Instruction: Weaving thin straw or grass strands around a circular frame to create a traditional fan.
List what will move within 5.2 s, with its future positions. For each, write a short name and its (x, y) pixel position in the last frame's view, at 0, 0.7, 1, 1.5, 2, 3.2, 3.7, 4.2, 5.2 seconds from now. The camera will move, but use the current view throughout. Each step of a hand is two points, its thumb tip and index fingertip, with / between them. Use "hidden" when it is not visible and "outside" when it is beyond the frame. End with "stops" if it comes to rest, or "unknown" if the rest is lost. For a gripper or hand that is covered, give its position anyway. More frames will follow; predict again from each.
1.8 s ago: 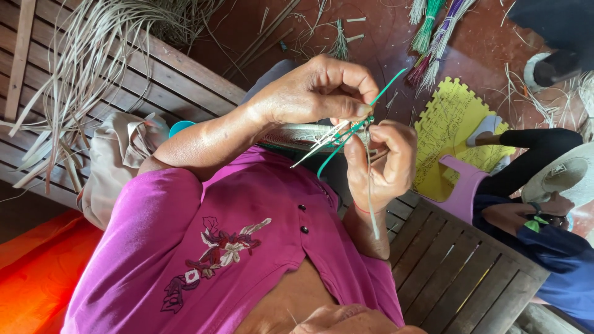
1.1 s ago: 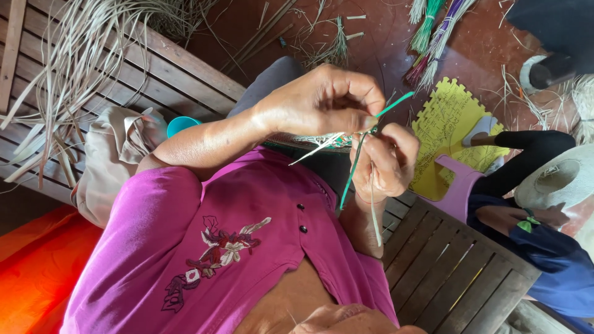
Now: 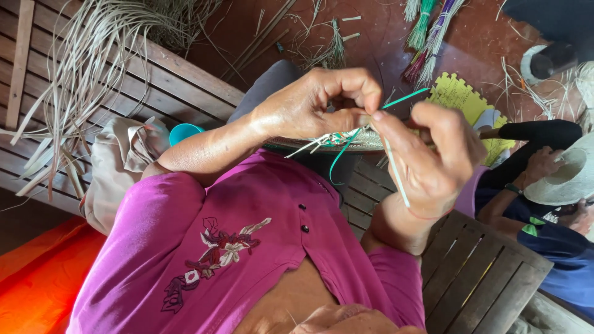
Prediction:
woven straw fan: (345, 141) (344, 137) (352, 136) (362, 135) (359, 126) (318, 136) (302, 125) (303, 118) (307, 114)
left hand: (366, 117)/(370, 115) (366, 111)/(366, 111) (373, 110)/(378, 107) (380, 109)/(387, 110) (376, 96)/(382, 92) (346, 96)/(360, 68) (309, 54)/(324, 57) (302, 52)/(316, 59) (304, 51)/(320, 56)
right hand: (383, 105)/(376, 113) (362, 140)/(394, 101) (365, 120)/(381, 103) (396, 114)/(391, 106) (372, 104)/(377, 89) (354, 98)/(388, 71) (342, 84)/(348, 71) (325, 90)/(324, 84) (315, 86)/(316, 71)

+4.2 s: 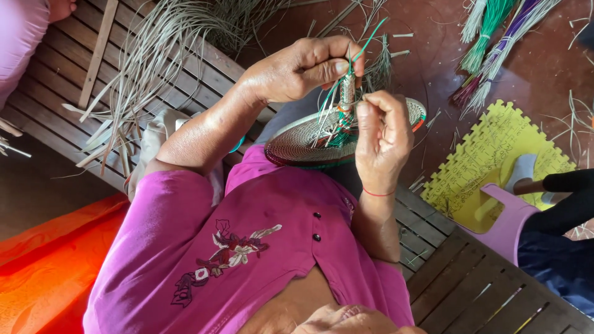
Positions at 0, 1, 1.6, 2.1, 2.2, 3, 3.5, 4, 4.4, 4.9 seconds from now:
left hand: (349, 68)/(361, 76) (350, 67)/(366, 73) (350, 69)/(366, 79) (355, 78)/(368, 78) (354, 77)/(368, 78) (356, 76)/(376, 74) (363, 82)/(374, 81) (362, 88)/(377, 91) (354, 92)/(382, 90) (366, 87)/(380, 89)
right hand: (366, 107)/(366, 101) (357, 102)/(359, 87) (357, 102)/(361, 90) (359, 103)/(363, 88) (360, 102)/(362, 87) (367, 97)/(365, 84) (362, 100)/(367, 99) (365, 108)/(367, 105) stops

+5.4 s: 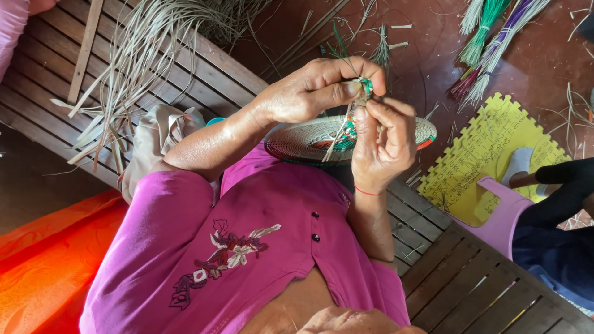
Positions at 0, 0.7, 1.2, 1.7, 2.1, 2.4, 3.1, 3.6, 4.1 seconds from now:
woven straw fan: (343, 138) (345, 142) (348, 146) (364, 149) stops
left hand: (362, 90)/(381, 92) (370, 95)/(394, 97) (386, 109)/(410, 97) (396, 111)/(411, 95) (392, 104)/(416, 91) (390, 96)/(406, 97) (388, 87)/(391, 94) (375, 107)/(387, 111) (376, 107)/(391, 108)
right hand: (364, 109)/(371, 106) (377, 116)/(379, 114) (389, 116)/(398, 117) (400, 113)/(407, 111) (390, 115)/(416, 104) (388, 118)/(412, 108) (382, 117)/(405, 106) (378, 117)/(394, 106) (372, 111)/(386, 101)

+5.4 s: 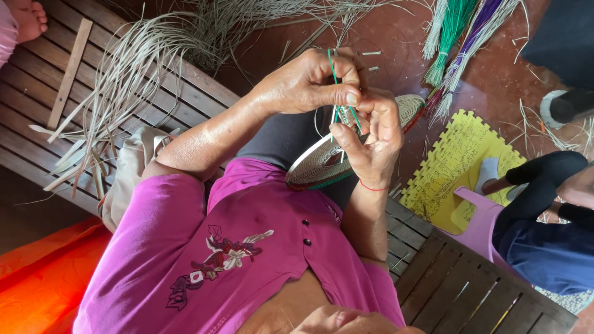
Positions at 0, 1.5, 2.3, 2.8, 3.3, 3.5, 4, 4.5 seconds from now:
woven straw fan: (340, 150) (340, 140) stops
left hand: (357, 98)/(349, 102) (348, 88)/(337, 86) (346, 88)/(334, 86) (343, 88)/(338, 87) (340, 93)/(336, 92) (346, 91)/(338, 93) (342, 93)/(337, 92) (342, 95)/(333, 92)
right hand: (336, 125)/(358, 106) (346, 107)/(357, 108) stops

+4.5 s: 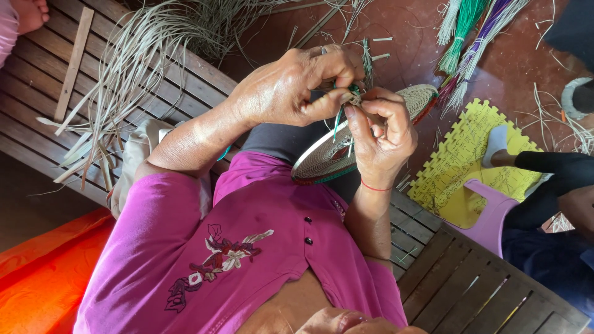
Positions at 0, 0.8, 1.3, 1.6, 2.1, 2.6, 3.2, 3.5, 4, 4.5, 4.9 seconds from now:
woven straw fan: (347, 141) (347, 140) (346, 141) (347, 141) (350, 135) (346, 130) (338, 126) stops
left hand: (347, 94)/(338, 90) (349, 93)/(343, 89) (359, 98)/(344, 92) (356, 100)/(347, 95) (346, 104)/(365, 58) (340, 82)/(359, 63) (336, 64)/(353, 61) (339, 68)/(355, 61) (348, 69)/(356, 67) (347, 72)/(357, 71) (345, 75)/(358, 67)
right hand: (352, 104)/(365, 108) (350, 105)/(363, 108) (350, 101)/(359, 102) (349, 101)/(360, 105) (367, 112)/(370, 120) (367, 108)/(369, 107) (352, 94)/(349, 87) (352, 92)/(350, 85) (356, 92)/(352, 85) (353, 91)/(357, 89) (351, 90)/(354, 85)

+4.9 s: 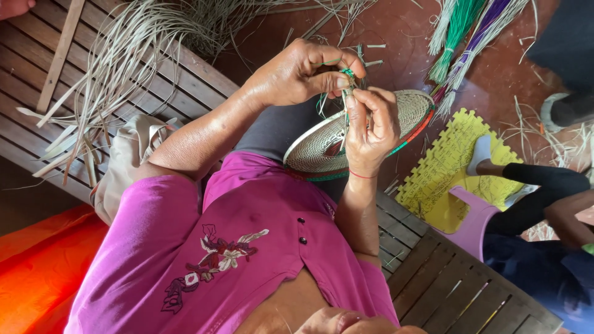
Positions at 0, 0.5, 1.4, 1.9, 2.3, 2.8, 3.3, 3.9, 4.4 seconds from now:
left hand: (349, 83)/(361, 76) (347, 76)/(363, 68) (354, 92)/(365, 87) (355, 111)/(374, 86) (352, 100)/(375, 86) (340, 93)/(359, 116) (341, 100)/(340, 100) (338, 93)/(339, 94) (334, 103)/(326, 94)
right hand: (353, 98)/(356, 94) (356, 98)/(357, 87) (360, 109)/(365, 105) (365, 114)/(374, 111) (360, 122)/(374, 112) (352, 111)/(373, 98) (345, 107)/(362, 95) (338, 110)/(352, 98) (337, 108)/(348, 105)

